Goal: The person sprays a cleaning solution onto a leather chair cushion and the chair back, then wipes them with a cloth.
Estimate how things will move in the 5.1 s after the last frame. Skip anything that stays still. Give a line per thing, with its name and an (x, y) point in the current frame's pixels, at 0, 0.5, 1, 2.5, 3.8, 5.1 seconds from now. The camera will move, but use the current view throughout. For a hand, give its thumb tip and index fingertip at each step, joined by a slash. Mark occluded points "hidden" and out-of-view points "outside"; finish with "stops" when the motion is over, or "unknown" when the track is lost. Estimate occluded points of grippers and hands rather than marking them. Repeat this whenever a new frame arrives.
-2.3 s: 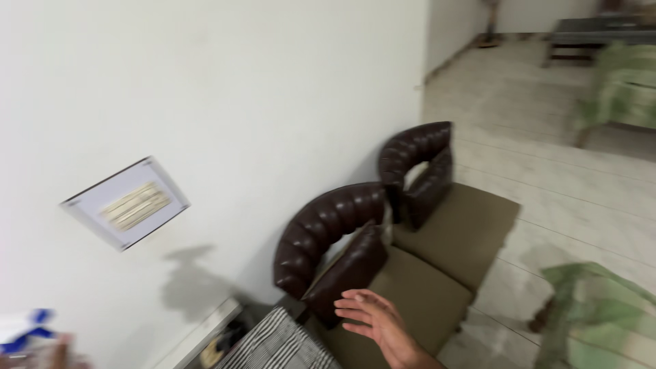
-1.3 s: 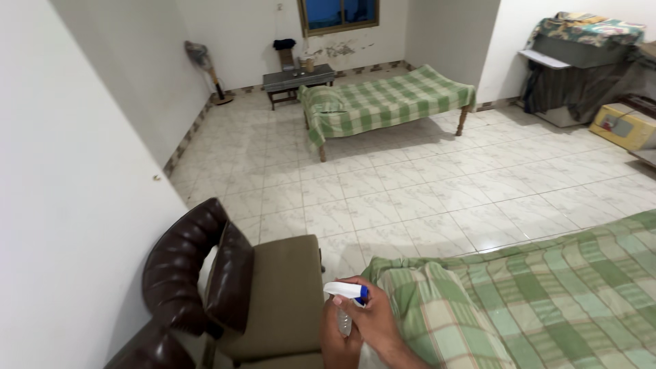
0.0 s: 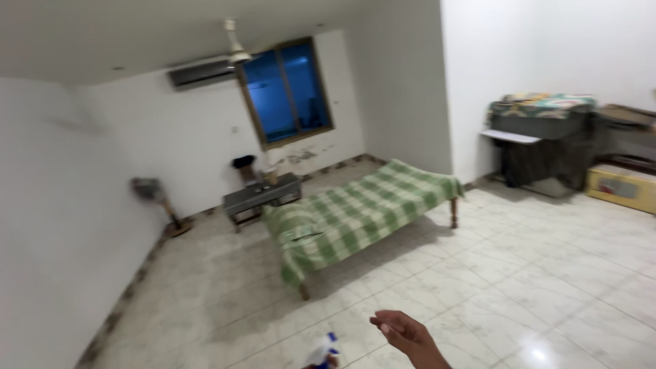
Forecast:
clear spray bottle with white and blue nozzle: hidden hidden (401, 219) (585, 145) outside outside
right hand: (384, 330)/(376, 319) (426, 251)/(425, 247) (479, 184)/(485, 186) outside outside outside

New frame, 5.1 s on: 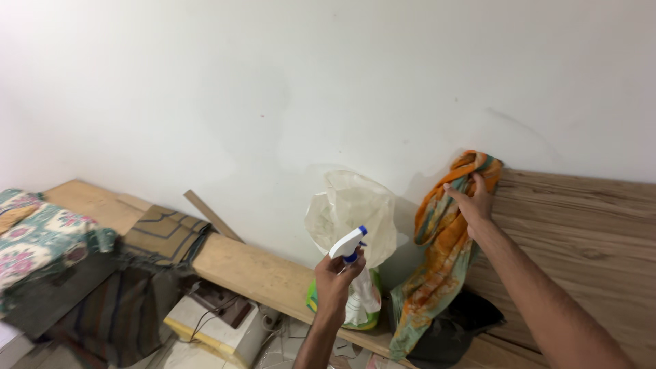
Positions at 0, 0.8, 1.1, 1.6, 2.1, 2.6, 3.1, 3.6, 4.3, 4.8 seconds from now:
clear spray bottle with white and blue nozzle: (351, 266) outside outside hidden hidden hidden hidden hidden hidden hidden
orange and teal patterned cloth: (445, 241) (312, 240) outside outside hidden hidden hidden hidden hidden hidden
left hand: (362, 260)/(357, 247) (228, 334)/(223, 321) outside unknown
right hand: (445, 185)/(471, 174) (259, 253)/(252, 241) outside unknown

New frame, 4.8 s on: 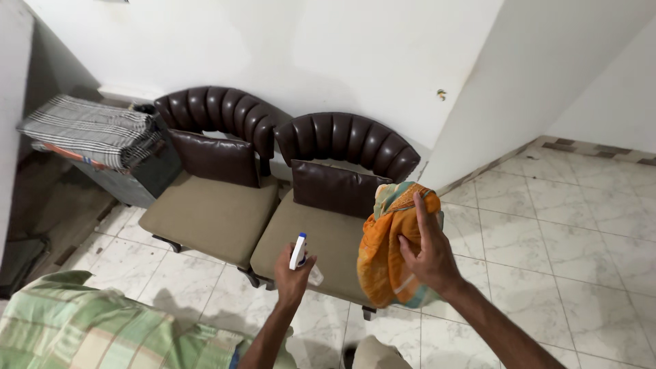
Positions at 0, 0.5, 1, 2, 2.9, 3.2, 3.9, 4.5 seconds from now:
clear spray bottle with white and blue nozzle: (306, 264) (315, 211) (310, 219) (270, 211) (243, 215) (248, 210) stops
orange and teal patterned cloth: (395, 246) (353, 184) (352, 183) (348, 199) (347, 211) (335, 202) (338, 204) (326, 202)
left hand: (314, 257)/(303, 252) (324, 212)/(315, 211) (313, 226)/(305, 220) (272, 214)/(264, 208) (249, 220)/(241, 219) (256, 212)/(248, 211) (307, 199)/(297, 192) (309, 205)/(294, 193)
right hand: (399, 240)/(418, 195) (359, 201)/(361, 176) (352, 189)/(358, 167) (350, 185)/(346, 171) (344, 202)/(345, 186) (328, 196)/(330, 178) (335, 199)/(343, 182) (315, 203)/(311, 187)

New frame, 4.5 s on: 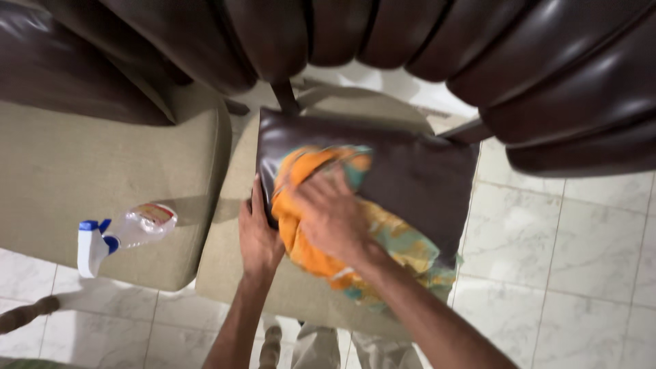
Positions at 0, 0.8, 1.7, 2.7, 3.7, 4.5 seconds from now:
clear spray bottle with white and blue nozzle: (133, 231) (133, 231) (133, 231) (133, 231) (193, 244) outside
orange and teal patterned cloth: (343, 225) (298, 58) (450, 195) (411, 221) (334, 319) (334, 319)
dark brown leather cushion: (374, 184) (358, 197) stops
left hand: (295, 211)/(253, 176) (302, 225)/(254, 192) (300, 227)/(255, 192) (297, 228)/(248, 193) (210, 268)/(174, 251) outside
right hand: (313, 216)/(297, 175) (237, 8)/outside (551, 206)/(546, 165) (408, 291)/(389, 280) (250, 316)/(257, 261) outside/(375, 357)

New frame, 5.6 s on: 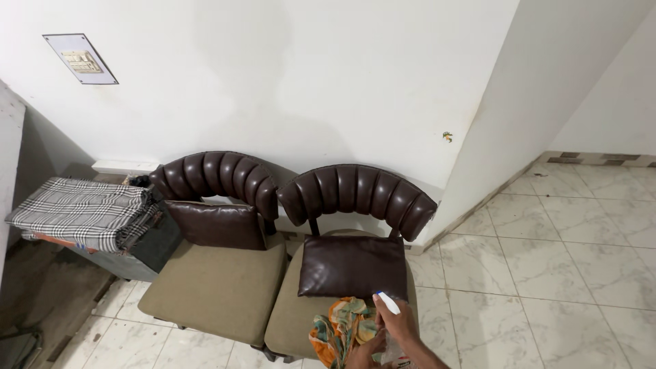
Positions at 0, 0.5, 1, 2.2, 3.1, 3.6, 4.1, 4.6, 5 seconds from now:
clear spray bottle with white and blue nozzle: (390, 328) (387, 327) (357, 263) (386, 246) (434, 283) (330, 246) (242, 255) (223, 271) (218, 278)
orange and teal patterned cloth: (341, 330) (341, 330) (341, 330) (341, 330) (341, 330) (341, 330) (343, 321) (360, 346) (348, 339)
left hand: (393, 362)/(381, 329) (385, 352)/(377, 320) (343, 271)/(340, 253) (339, 257)/(337, 251) (370, 270)/(369, 263) (338, 265)/(329, 250) (254, 255)/(245, 258) (232, 273)/(223, 271) (233, 284)/(216, 282)
right hand: (374, 296)/(377, 317) (372, 283)/(370, 299) (379, 209)/(360, 230) (399, 200)/(390, 218) (455, 238)/(443, 254) (322, 223)/(320, 233) (299, 295)/(308, 274) (339, 330)/(331, 303) (344, 302)/(340, 297)

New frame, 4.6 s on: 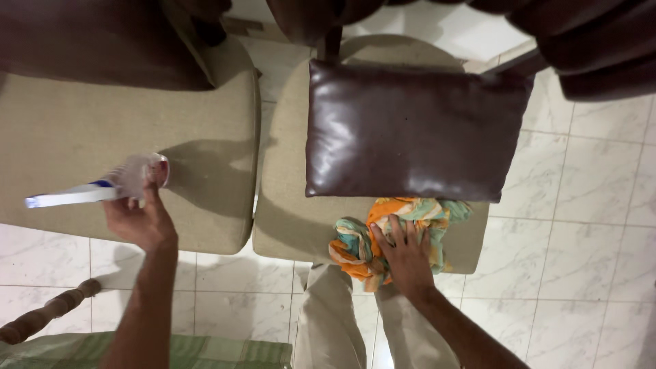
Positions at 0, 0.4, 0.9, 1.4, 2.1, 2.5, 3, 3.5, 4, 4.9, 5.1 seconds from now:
orange and teal patterned cloth: (390, 238) (381, 245) (410, 193) (426, 189) (458, 183) (430, 152) (410, 144) (394, 136) (451, 165) (470, 165) (454, 140)
dark brown leather cushion: (415, 133) (415, 133) (415, 133) (415, 133) (415, 133) (410, 133) (409, 134) (412, 133) (413, 130) (407, 134) (397, 128)
left hand: (148, 178)/(122, 175) (162, 188)/(118, 189) (441, 249)/(397, 195) (497, 213)/(484, 209) (339, 148)/(313, 139) (316, 135)/(315, 139) (313, 140)/(314, 138) (311, 138)/(316, 135) (317, 140)/(318, 137) stops
right hand: (388, 267)/(372, 222) (413, 246)/(408, 240) (522, 190)/(492, 169) (517, 215)/(473, 186) (490, 167)/(515, 124) (397, 144)/(435, 90) (401, 141)/(421, 99) (368, 104)/(371, 69) (472, 150)/(479, 117) (472, 147)/(490, 125) (476, 99)/(485, 74)

